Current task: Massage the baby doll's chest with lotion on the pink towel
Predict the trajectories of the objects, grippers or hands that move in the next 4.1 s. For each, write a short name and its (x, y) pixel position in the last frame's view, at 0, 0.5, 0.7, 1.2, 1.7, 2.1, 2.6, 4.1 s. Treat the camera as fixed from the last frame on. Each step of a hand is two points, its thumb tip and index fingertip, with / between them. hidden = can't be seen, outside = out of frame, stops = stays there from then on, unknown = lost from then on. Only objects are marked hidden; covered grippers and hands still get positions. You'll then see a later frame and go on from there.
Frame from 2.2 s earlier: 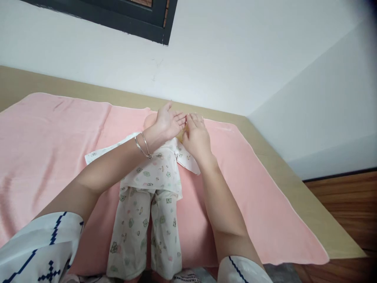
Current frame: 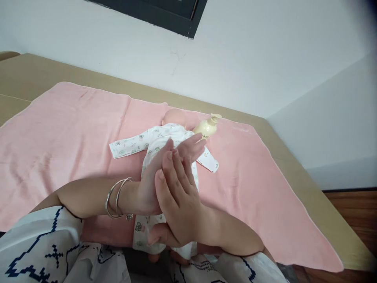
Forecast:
left hand: (170, 135)/(197, 136) (187, 136)/(217, 146) (174, 130)/(203, 131) (178, 140)/(187, 134) (168, 136)/(173, 127) (167, 132)/(171, 128) (169, 135)/(172, 129) (168, 137)/(170, 127)
right hand: (145, 238)/(161, 171) (157, 196)/(186, 143) (135, 230)/(144, 171) (177, 142)/(173, 124) (173, 139)/(168, 131) (170, 144)/(166, 133) (170, 142)/(170, 130) (178, 137)/(176, 129)

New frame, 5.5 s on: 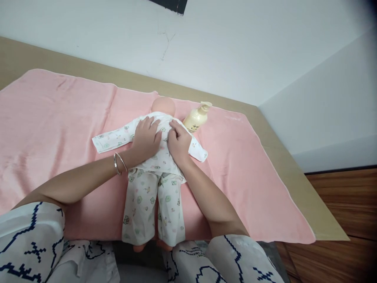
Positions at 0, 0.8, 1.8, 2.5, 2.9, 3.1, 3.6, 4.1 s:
left hand: (159, 132)/(161, 122) (163, 143)/(164, 129) (157, 131)/(157, 121) (159, 136)/(160, 129) (158, 131)/(159, 124) (160, 138)/(159, 132) (158, 135)/(157, 136) (159, 138)/(154, 141)
right hand: (174, 131)/(167, 122) (171, 130)/(166, 122) (162, 131)/(165, 121) (167, 127)/(164, 125) (165, 136)/(163, 139) (168, 130)/(165, 136) (166, 138)/(166, 140) (167, 131)/(166, 131)

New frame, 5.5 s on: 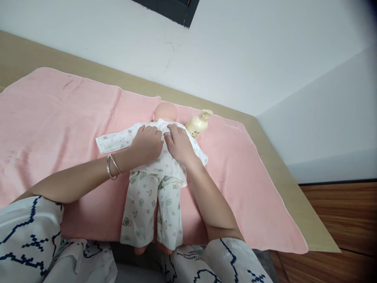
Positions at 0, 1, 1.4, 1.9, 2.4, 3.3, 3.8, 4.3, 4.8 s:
left hand: (160, 139)/(157, 138) (160, 134)/(162, 127) (159, 135)/(161, 125) (160, 135)/(162, 125) (169, 127)/(172, 126) (190, 92)/(198, 102) (164, 106)/(174, 114) (160, 111)/(174, 116) (162, 117)/(175, 123)
right hand: (166, 133)/(165, 127) (165, 134)/(167, 125) (167, 133)/(166, 124) (167, 134)/(165, 122) (186, 126)/(183, 110) (196, 123)/(200, 109) (192, 124)/(196, 112) (193, 125)/(199, 110) (165, 139)/(164, 124)

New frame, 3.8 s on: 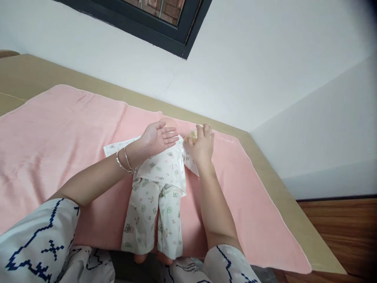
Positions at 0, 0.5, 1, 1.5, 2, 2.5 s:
left hand: (167, 121)/(175, 128) (165, 125)/(175, 129) (165, 130)/(177, 135) (176, 134)/(194, 132) (163, 124)/(202, 140) (181, 153)/(208, 161)
right hand: (191, 137)/(195, 127) (192, 138)/(197, 125) (168, 149)/(167, 136) (153, 184)/(172, 151) (141, 197)/(152, 169) (144, 206)/(166, 157)

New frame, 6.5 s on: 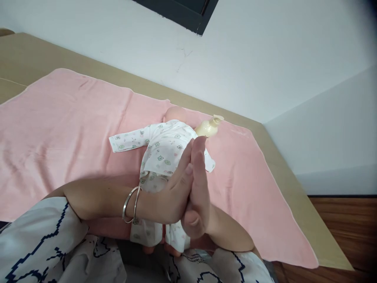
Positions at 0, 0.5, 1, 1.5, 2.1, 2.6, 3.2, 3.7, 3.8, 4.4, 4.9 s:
left hand: (207, 180)/(213, 145) (179, 150)/(184, 141) unknown

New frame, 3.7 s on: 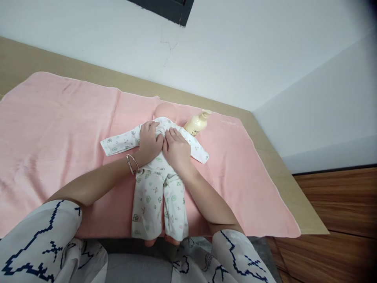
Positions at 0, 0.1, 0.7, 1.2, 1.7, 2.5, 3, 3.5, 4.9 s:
right hand: (167, 137)/(166, 129) (166, 138)/(164, 128) (166, 137)/(166, 128) (168, 137)/(170, 129) (170, 135)/(169, 133) (170, 136)/(168, 140) (169, 136)/(167, 134) (169, 134)/(168, 131) (169, 135)/(170, 126)

